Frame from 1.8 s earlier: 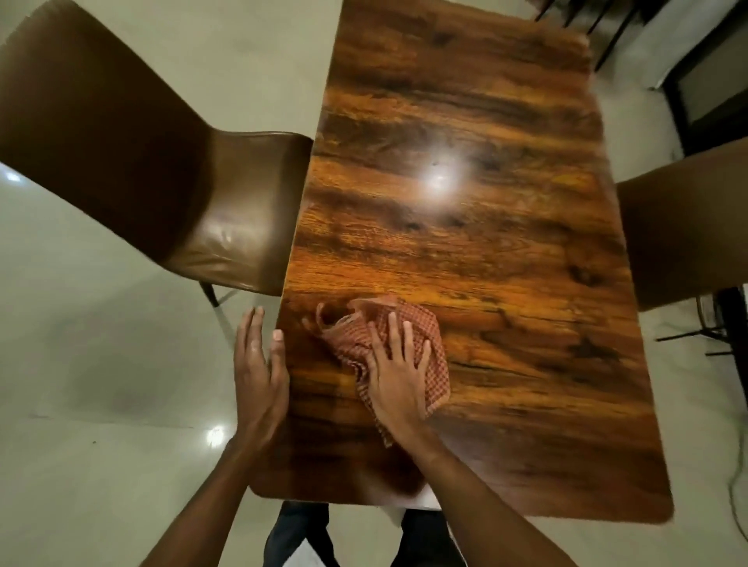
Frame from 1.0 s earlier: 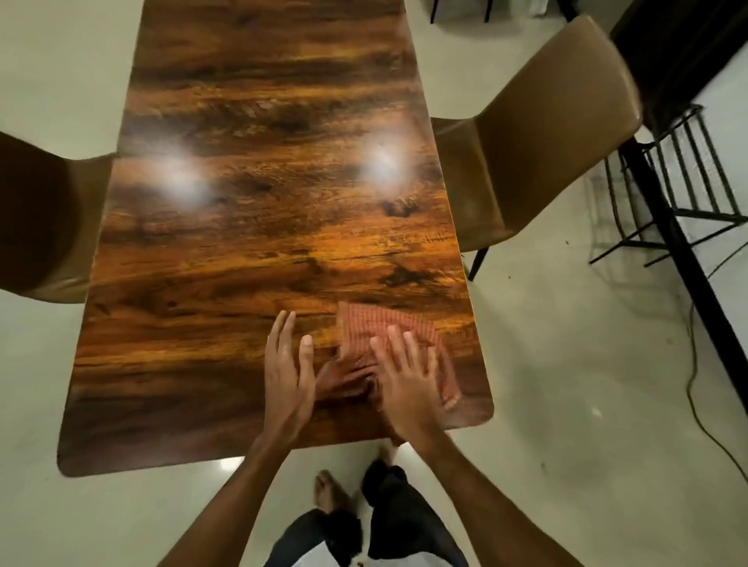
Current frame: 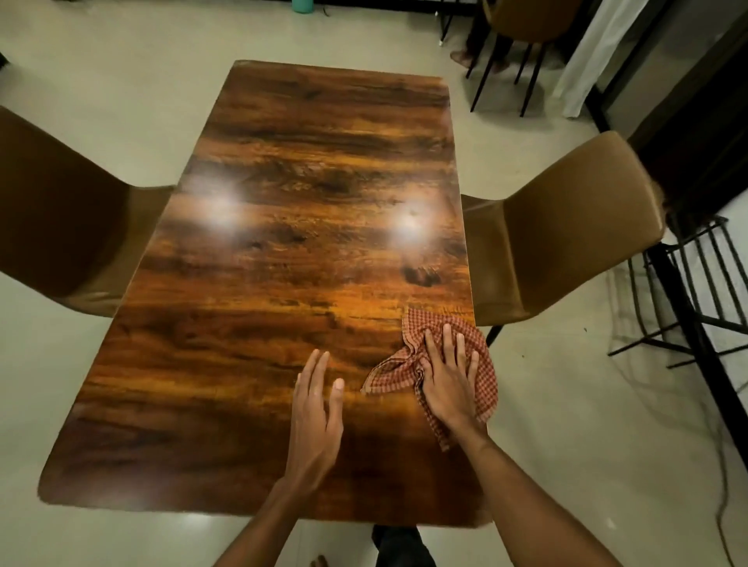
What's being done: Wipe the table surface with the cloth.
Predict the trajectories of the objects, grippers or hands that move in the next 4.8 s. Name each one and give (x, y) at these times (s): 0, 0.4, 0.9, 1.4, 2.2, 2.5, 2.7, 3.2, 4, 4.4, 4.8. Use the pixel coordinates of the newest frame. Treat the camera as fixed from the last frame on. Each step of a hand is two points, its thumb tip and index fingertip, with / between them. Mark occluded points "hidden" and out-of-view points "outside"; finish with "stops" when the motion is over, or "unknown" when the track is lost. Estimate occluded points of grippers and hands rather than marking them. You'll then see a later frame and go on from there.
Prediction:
red checkered cloth: (439, 365) (394, 294) (307, 260) (188, 243) (290, 356) (209, 286) (206, 245) (181, 224) (175, 218) (182, 178) (230, 102)
left hand: (336, 380)/(326, 351) (337, 297)/(325, 281) (218, 273)/(218, 258) (92, 259)/(101, 243) (145, 297)/(164, 273) (143, 234)/(163, 222) (134, 193)/(150, 182) (110, 156)/(138, 150) (124, 97)/(160, 102) (135, 78)/(169, 84) (194, 48)/(217, 56)
right hand: (426, 358)/(431, 328) (377, 297)/(380, 271) (295, 265)/(299, 241) (169, 251)/(173, 225) (274, 352)/(301, 328) (181, 278)/(205, 256) (188, 231)/(212, 214) (161, 207)/(189, 200) (173, 208)/(196, 213) (181, 168)/(202, 168) (227, 96)/(246, 95)

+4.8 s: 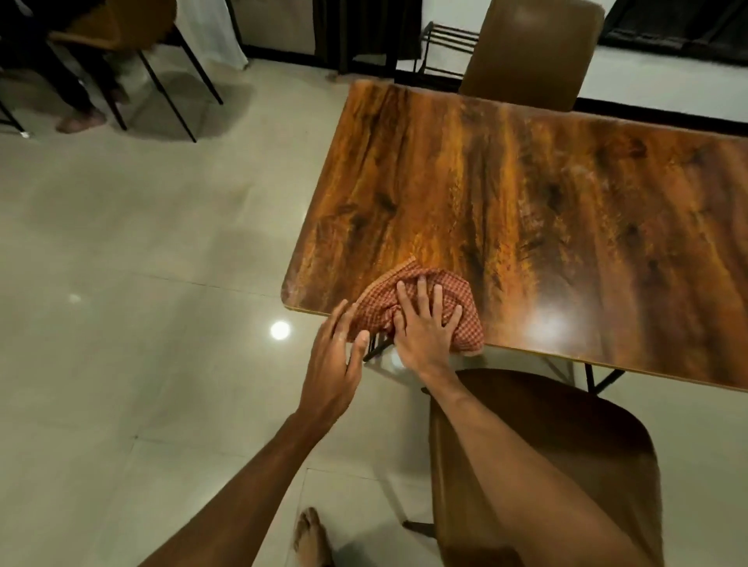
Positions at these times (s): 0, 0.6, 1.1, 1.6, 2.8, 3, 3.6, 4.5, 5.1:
red checkered cloth: (417, 307) (374, 287) (465, 273) (366, 232) (381, 101) (444, 112) (547, 134) (580, 155) (584, 133)
left hand: (362, 330)/(353, 304) (277, 269)/(275, 248) (388, 226)/(382, 214) (323, 167)/(319, 165) (357, 75)/(355, 74) (379, 68)/(374, 70) (488, 103)/(482, 99) (562, 114)/(554, 109) (543, 93)/(536, 86)
right hand: (397, 314)/(403, 283) (362, 302)/(369, 269) (452, 274)/(464, 248) (333, 243)/(331, 213) (372, 92)/(374, 80) (431, 94)/(434, 94) (544, 122)/(550, 111) (571, 142)/(578, 129) (578, 119)/(584, 109)

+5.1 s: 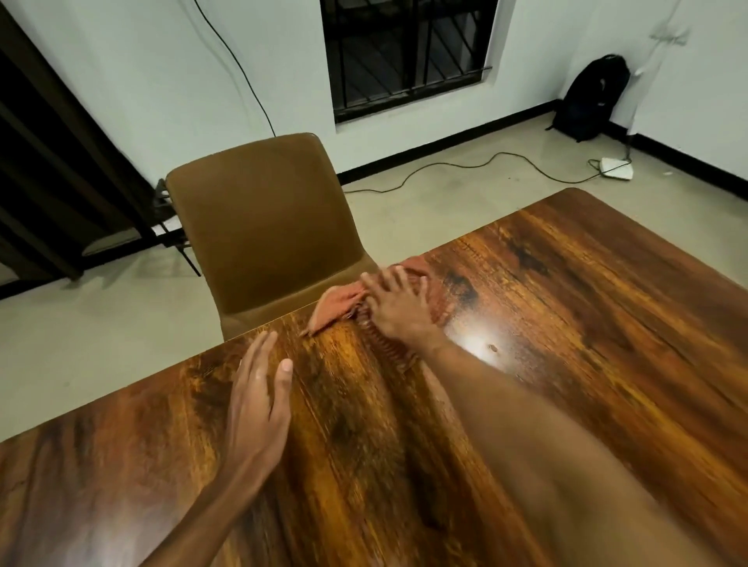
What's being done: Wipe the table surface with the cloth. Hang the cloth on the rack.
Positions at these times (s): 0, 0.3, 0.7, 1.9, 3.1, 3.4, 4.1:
red checkered cloth: (386, 304) (438, 342) (435, 477) outside outside outside (53, 549)
left hand: (284, 362)/(272, 330) (329, 402)/(317, 368) (324, 516)/(314, 459) outside unknown
right hand: (367, 296)/(365, 272) (417, 347)/(417, 318) (389, 514)/(394, 455) outside outside outside outside/(36, 521)

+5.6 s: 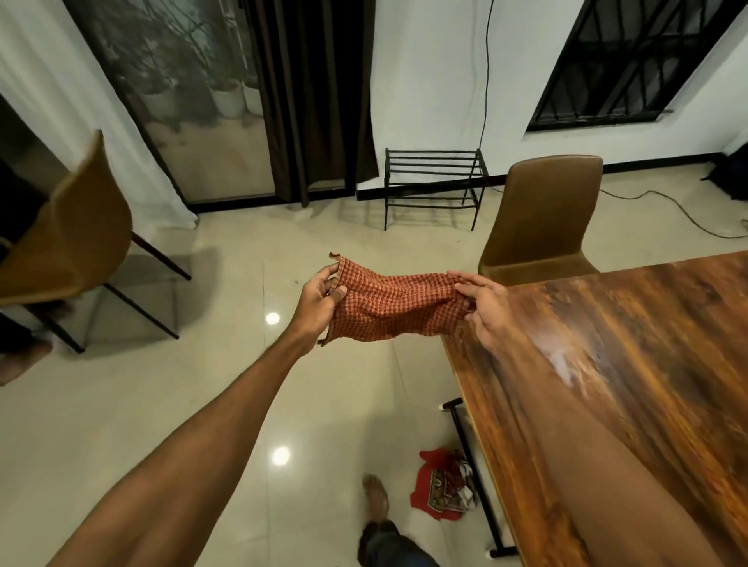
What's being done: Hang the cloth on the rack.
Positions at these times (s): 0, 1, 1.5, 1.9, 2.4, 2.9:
red checkered cloth: (397, 304) (392, 143) (421, 127) (428, 125) (422, 164) (419, 172)
left hand: (341, 292)/(341, 268) (358, 119)/(362, 111) (396, 105)/(399, 103) (403, 118)/(403, 115) (403, 163)/(401, 155) (402, 173)/(398, 169)
right hand: (456, 291)/(448, 276) (436, 144)/(439, 137) (448, 133)/(443, 130) (453, 127)/(450, 119) (443, 166)/(440, 158) (442, 177)/(442, 172)

